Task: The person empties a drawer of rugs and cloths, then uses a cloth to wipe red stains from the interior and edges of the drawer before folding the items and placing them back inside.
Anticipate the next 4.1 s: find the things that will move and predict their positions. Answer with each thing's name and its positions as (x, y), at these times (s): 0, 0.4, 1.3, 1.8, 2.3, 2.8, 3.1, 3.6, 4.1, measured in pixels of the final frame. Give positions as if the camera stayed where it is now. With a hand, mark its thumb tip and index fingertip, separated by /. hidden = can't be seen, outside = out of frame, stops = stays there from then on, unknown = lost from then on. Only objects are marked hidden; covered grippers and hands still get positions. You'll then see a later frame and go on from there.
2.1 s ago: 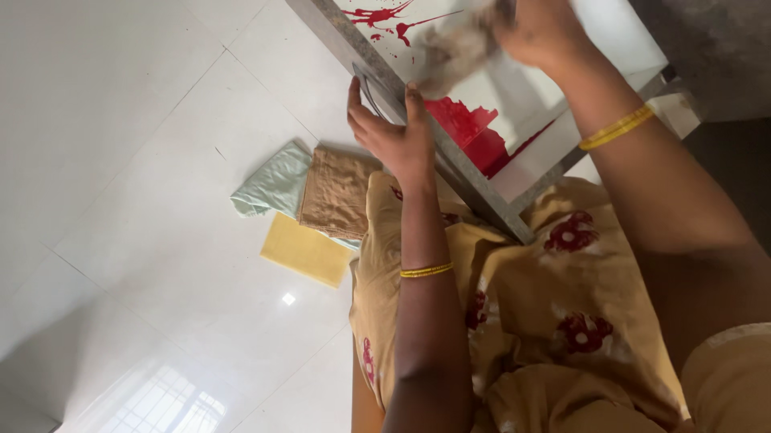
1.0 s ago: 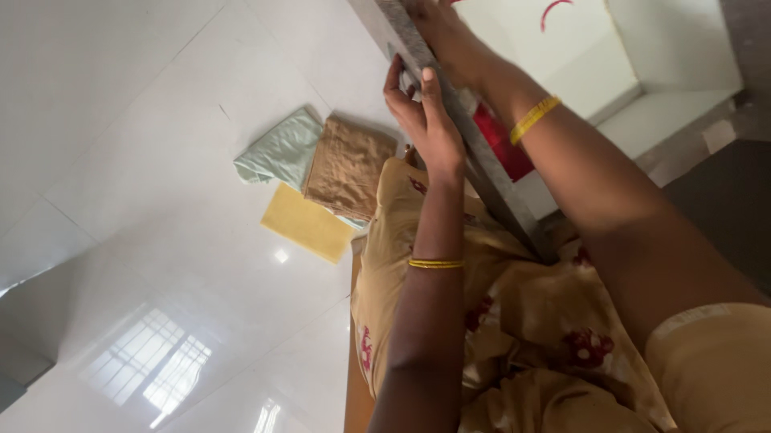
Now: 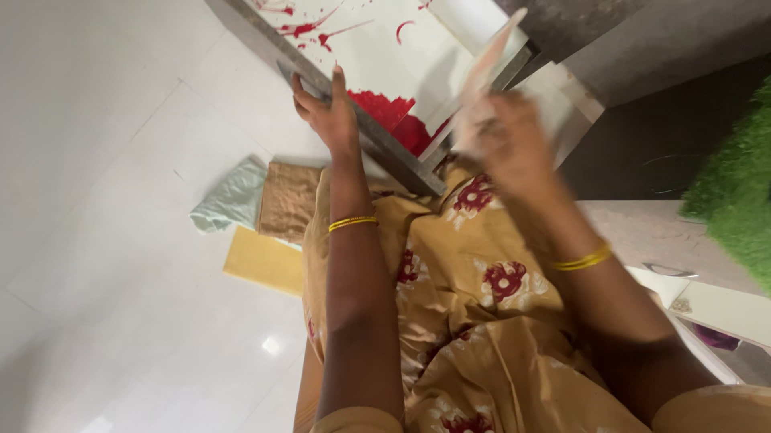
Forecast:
pink-striped wiping cloth: (479, 90) (477, 105) (481, 88) (483, 81) (467, 106) (511, 76) (481, 96) (508, 70) (427, 122)
left hand: (336, 72)/(292, 73) (345, 89)/(288, 77) (339, 86)/(285, 74) (342, 87)/(292, 71) (360, 106)/(317, 81) (406, 142)/(412, 109) (403, 138)/(411, 103) (399, 135)/(407, 101) (374, 129)/(352, 100)
right hand: (477, 141)/(469, 120) (473, 115)/(468, 101) unknown

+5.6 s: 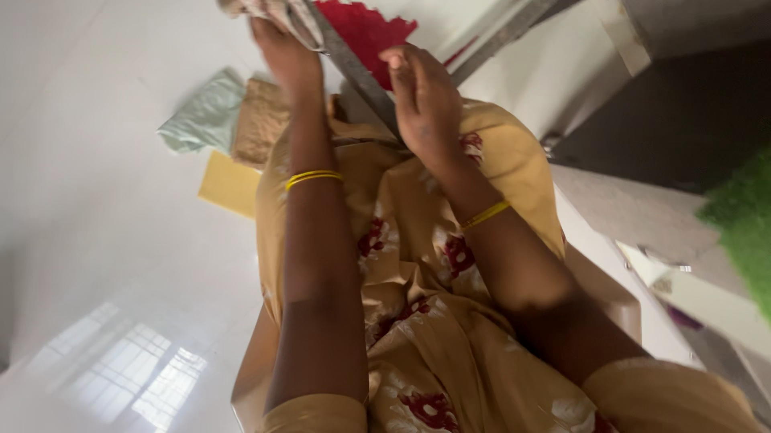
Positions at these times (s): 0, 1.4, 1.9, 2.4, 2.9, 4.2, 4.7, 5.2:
pink-striped wiping cloth: (275, 14) outside outside (321, 55) (323, 39) hidden hidden outside
left hand: (288, 8)/outside outside outside (322, 51)/(299, 38) (377, 79)/(328, 47) unknown
right hand: (398, 58)/(389, 55) (398, 46)/(401, 51) (402, 47)/(406, 52) (397, 48)/(400, 55) (408, 34)/(403, 35) (368, 102)/(379, 51) (375, 99)/(381, 48) (369, 92)/(377, 72)

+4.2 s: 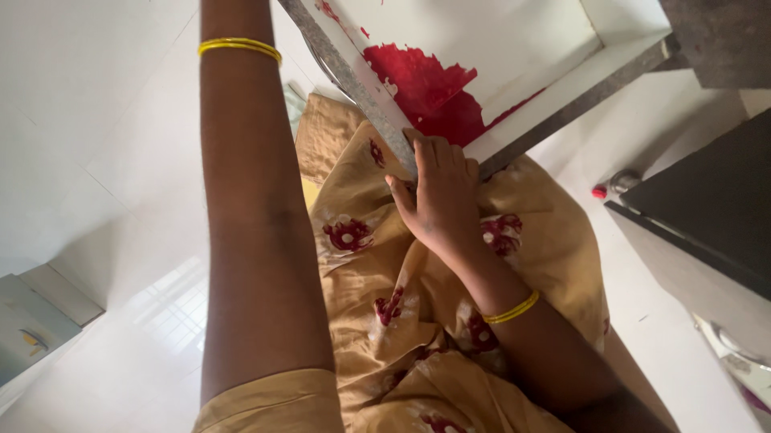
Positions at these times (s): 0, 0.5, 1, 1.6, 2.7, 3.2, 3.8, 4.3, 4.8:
pink-striped wiping cloth: hidden hidden (610, 16) (511, 122) (442, 78) outside (500, 26) (567, 53) hidden
right hand: (392, 180)/(412, 129) (402, 174)/(416, 124) (395, 168)/(408, 147) (459, 208)/(450, 202) (467, 157)/(453, 127) (380, 41)/outside outside (499, 45)/(515, 33) (475, 151)/(476, 123)

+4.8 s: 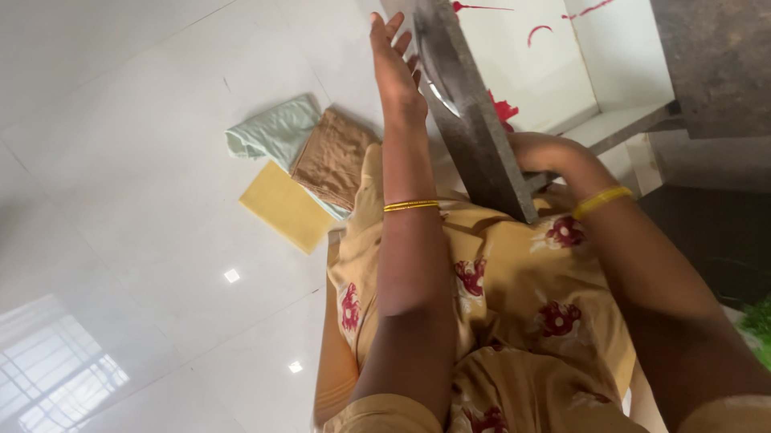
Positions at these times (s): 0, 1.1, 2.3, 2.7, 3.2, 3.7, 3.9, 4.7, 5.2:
pink-striped wiping cloth: hidden (420, 49) (469, 135) hidden hidden hidden hidden (449, 148) (488, 138)
left hand: (376, 22)/(394, 13) (392, 45)/(384, 55) (463, 140)/(460, 133) (462, 62)/(429, 43) unknown
right hand: (496, 160)/(492, 142) (535, 112)/(565, 77) (506, 97)/(503, 99) (497, 103)/(489, 105) (478, 120)/(468, 118) (468, 114)/(460, 110) (467, 103)/(460, 102) (502, 71)/(480, 83) (512, 60)/(492, 58)

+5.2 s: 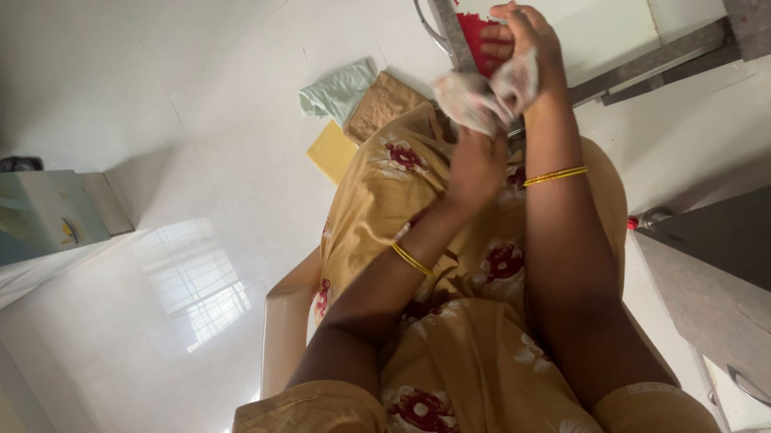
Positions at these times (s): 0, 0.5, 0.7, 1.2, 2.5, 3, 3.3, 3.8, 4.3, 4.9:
pink-striped wiping cloth: (482, 96) (480, 99) (479, 99) (477, 102) (592, 83) (488, 117) (590, 63) (623, 45) (559, 78) (618, 102)
left hand: (500, 133)/(491, 111) outside outside/(452, 11) (520, 158)/(502, 126) (481, 100)/(453, 50) (477, 101)/(457, 51) (474, 98)/(457, 47) (478, 94)/(464, 45) (472, 93)/(460, 49) (477, 97)/(465, 45)
right hand: (512, 11)/(499, 12) (505, 9)/(483, 17) (510, 11)/(487, 17) (502, 60)/(500, 65) (592, 102)/(623, 57) (498, 136)/(491, 115) (609, 68)/(643, 24) (586, 64)/(615, 39) (523, 90)/(541, 105) (678, 104)/(684, 100)

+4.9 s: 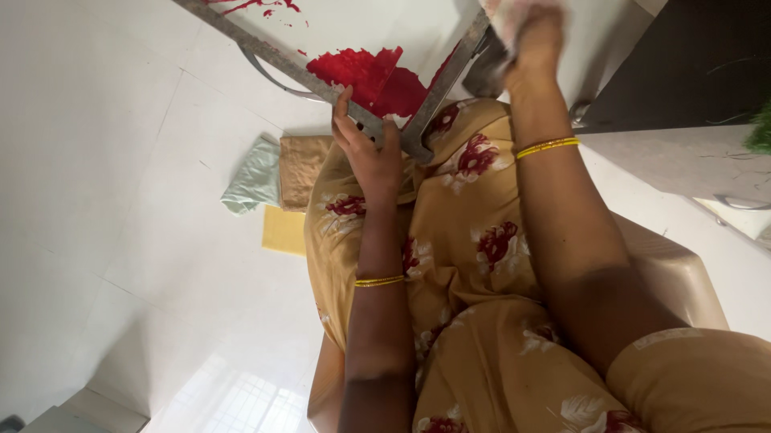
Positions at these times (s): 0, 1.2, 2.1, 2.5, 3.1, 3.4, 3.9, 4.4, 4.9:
pink-striped wiping cloth: (506, 30) (408, 109) (362, 130) (388, 235) (350, 383) (390, 388) (416, 384) (392, 372) (407, 381)
folded brown cloth: (302, 171) (302, 171) (302, 171) (302, 171) (302, 171) (319, 182) (325, 186) (238, 182) (413, 191)
left hand: (392, 121)/(350, 89) (370, 132)/(326, 103) (357, 128)/(335, 128) (348, 173)/(341, 168) (268, 252)/(258, 250) (285, 243)/(269, 234) (297, 236)/(284, 233) (248, 294)/(200, 273) (372, 344)/(340, 309)
right hand: outside (414, 130)/(420, 124) (398, 173)/(388, 165) (367, 253)/(358, 250) (305, 385)/(287, 347) (348, 390)/(336, 365) (376, 404)/(368, 369) (355, 372)/(342, 342) (449, 195)/(415, 184)

